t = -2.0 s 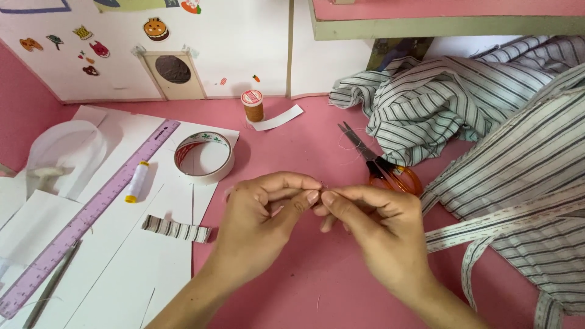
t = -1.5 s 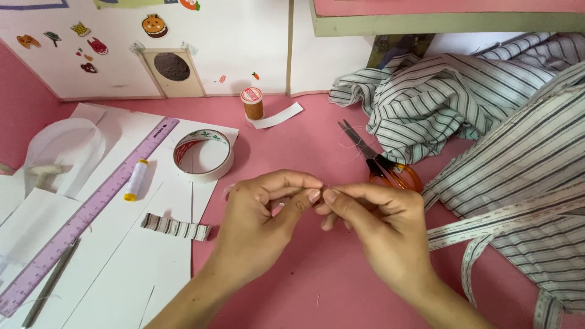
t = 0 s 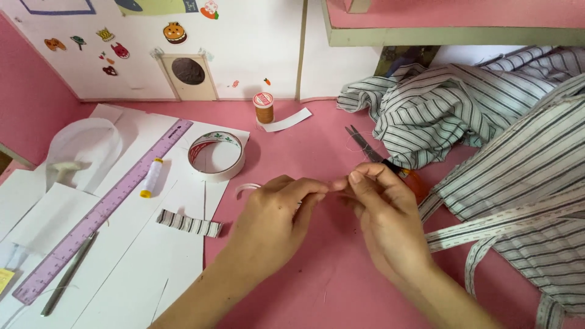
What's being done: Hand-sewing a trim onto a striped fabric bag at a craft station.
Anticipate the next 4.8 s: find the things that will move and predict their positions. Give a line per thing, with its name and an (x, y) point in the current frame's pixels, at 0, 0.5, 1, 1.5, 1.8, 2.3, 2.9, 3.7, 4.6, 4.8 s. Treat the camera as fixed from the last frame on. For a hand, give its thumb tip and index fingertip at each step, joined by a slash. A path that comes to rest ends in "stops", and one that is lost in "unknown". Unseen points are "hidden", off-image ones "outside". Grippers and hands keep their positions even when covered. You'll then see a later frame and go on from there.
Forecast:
sewing needle with white thread: (335, 189) (318, 202) (356, 160) (344, 168) (363, 152) (363, 158) (348, 170) (327, 186) (320, 189) (334, 190)
left hand: (317, 196)/(328, 188) (319, 189)/(320, 175) (312, 211)/(323, 209) (319, 191)/(328, 169) (327, 216)/(330, 219) (239, 157)/(238, 157) (285, 190)/(306, 188) (316, 194)/(314, 203) (316, 194)/(308, 182) (308, 193)/(331, 185)
right hand: (355, 176)/(349, 180) (320, 211)/(311, 210) (359, 167)/(359, 163) (339, 187)/(328, 186) (354, 176)/(344, 171) (358, 170)/(348, 174) (356, 177)/(363, 142) (330, 192)/(319, 189) (323, 196)/(318, 186) (323, 196)/(320, 206)

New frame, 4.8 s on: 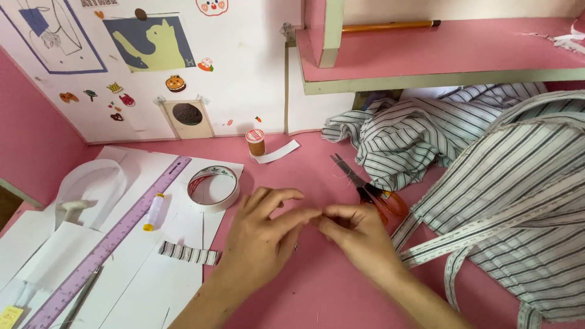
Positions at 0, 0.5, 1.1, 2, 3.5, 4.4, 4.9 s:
sewing needle with white thread: (320, 214) (310, 214) (315, 209) (309, 215) (308, 209) (322, 222) (323, 224)
left hand: (297, 218)/(316, 210) (301, 212)/(305, 212) (307, 211)/(306, 205) (301, 220)/(303, 220) (296, 211)/(303, 204) (317, 235)/(328, 238) (319, 239)/(328, 240)
right hand: (312, 220)/(310, 230) (315, 221)/(310, 214) (321, 215)/(311, 215) (314, 221)/(308, 215) (316, 219)/(308, 213) (323, 213)/(319, 198) (324, 210)/(321, 199)

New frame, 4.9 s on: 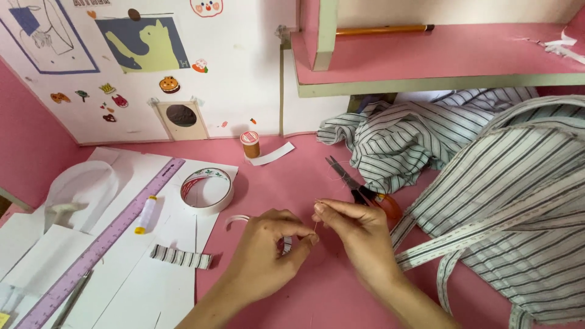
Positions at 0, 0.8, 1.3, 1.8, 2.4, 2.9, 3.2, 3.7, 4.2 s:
sewing needle with white thread: (316, 225) (311, 216) (307, 219) (304, 221) (300, 210) (306, 215) (306, 215) (297, 207) (301, 214)
left hand: (312, 239)/(321, 241) (302, 217)/(306, 216) (298, 217)/(299, 219) (295, 215)/(297, 217) (288, 215)/(297, 207) (299, 214)/(302, 212) (299, 212)/(298, 213) (283, 206)/(289, 202) (292, 214)/(300, 213)
right hand: (318, 210)/(315, 200) (314, 223)/(307, 211) (312, 227)/(299, 222) (309, 231)/(294, 218) (309, 220)/(302, 211) (307, 221)/(293, 212) (311, 226)/(297, 214) (311, 220)/(300, 214) (302, 222)/(294, 220)

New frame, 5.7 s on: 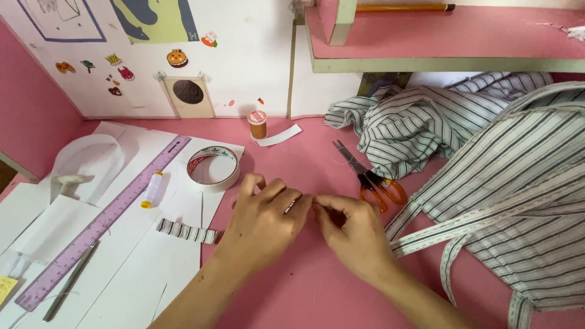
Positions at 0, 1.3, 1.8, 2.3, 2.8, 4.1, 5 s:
sewing needle with white thread: (314, 200) (318, 200) (325, 194) (325, 195) (313, 195) hidden hidden
left hand: (296, 195)/(301, 200) (327, 211)/(335, 218) (311, 219)/(327, 206) (301, 217)/(325, 208) (308, 196)/(315, 186) (270, 179)/(278, 177) (274, 178)/(279, 182)
right hand: (316, 209)/(306, 200) (317, 199)/(311, 193) (329, 194)/(320, 185) (328, 193)/(323, 184) (315, 203)/(307, 199) (320, 211)/(321, 217) (323, 218)/(329, 225)

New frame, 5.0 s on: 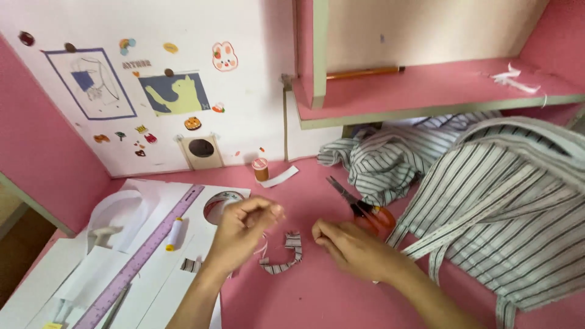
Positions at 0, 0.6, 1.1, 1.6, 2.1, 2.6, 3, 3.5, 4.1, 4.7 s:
sewing needle with white thread: hidden (323, 238) (316, 227) (324, 218) (325, 216) (316, 219) (318, 216) (334, 211) (327, 218) (329, 210)
left hand: (280, 210)/(284, 213) (321, 244)/(329, 236) (313, 230)/(319, 236) (318, 232)/(334, 228) (298, 216)/(327, 229) (312, 227)/(317, 218) (304, 217)/(310, 221) (322, 235)/(324, 233) (327, 239)/(329, 234) (295, 208)/(308, 210)
right hand: (322, 240)/(327, 246) (316, 235)/(324, 234) (318, 228)/(308, 227) (329, 211)/(316, 211) (332, 213)/(318, 213) (320, 220)/(309, 215) (325, 216)/(314, 211) (338, 206)/(325, 201) (330, 213)/(320, 206) (331, 212)/(320, 209)

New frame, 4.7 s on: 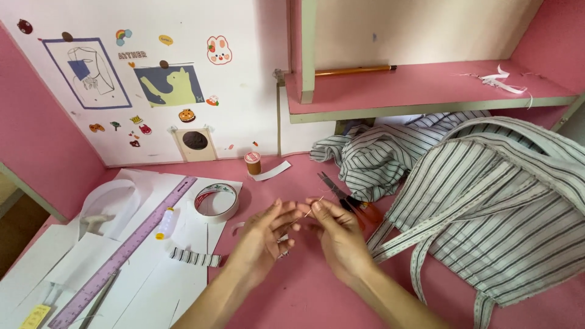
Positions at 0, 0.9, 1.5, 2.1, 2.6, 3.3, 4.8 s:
sewing needle with white thread: (314, 205) (301, 218) hidden hidden hidden hidden hidden
striped fabric bag with straps: (483, 208) (483, 208) (483, 208) (492, 216) (466, 228) (383, 251) (368, 250)
short straight striped fabric strip: (195, 258) (195, 258) (195, 258) (198, 234) (280, 217) (394, 201) (365, 214)
left hand: (281, 202)/(294, 204) (305, 226)/(306, 237) (221, 234)/(232, 225) (174, 232)/(171, 240) (268, 188)/(275, 191) (388, 274)/(426, 222) (375, 278)/(391, 229)
right hand: (316, 206)/(306, 203) (302, 219)/(292, 214) (407, 164)/(390, 170) outside (501, 207)/(509, 217) (420, 243)/(434, 268) (390, 260)/(411, 266)

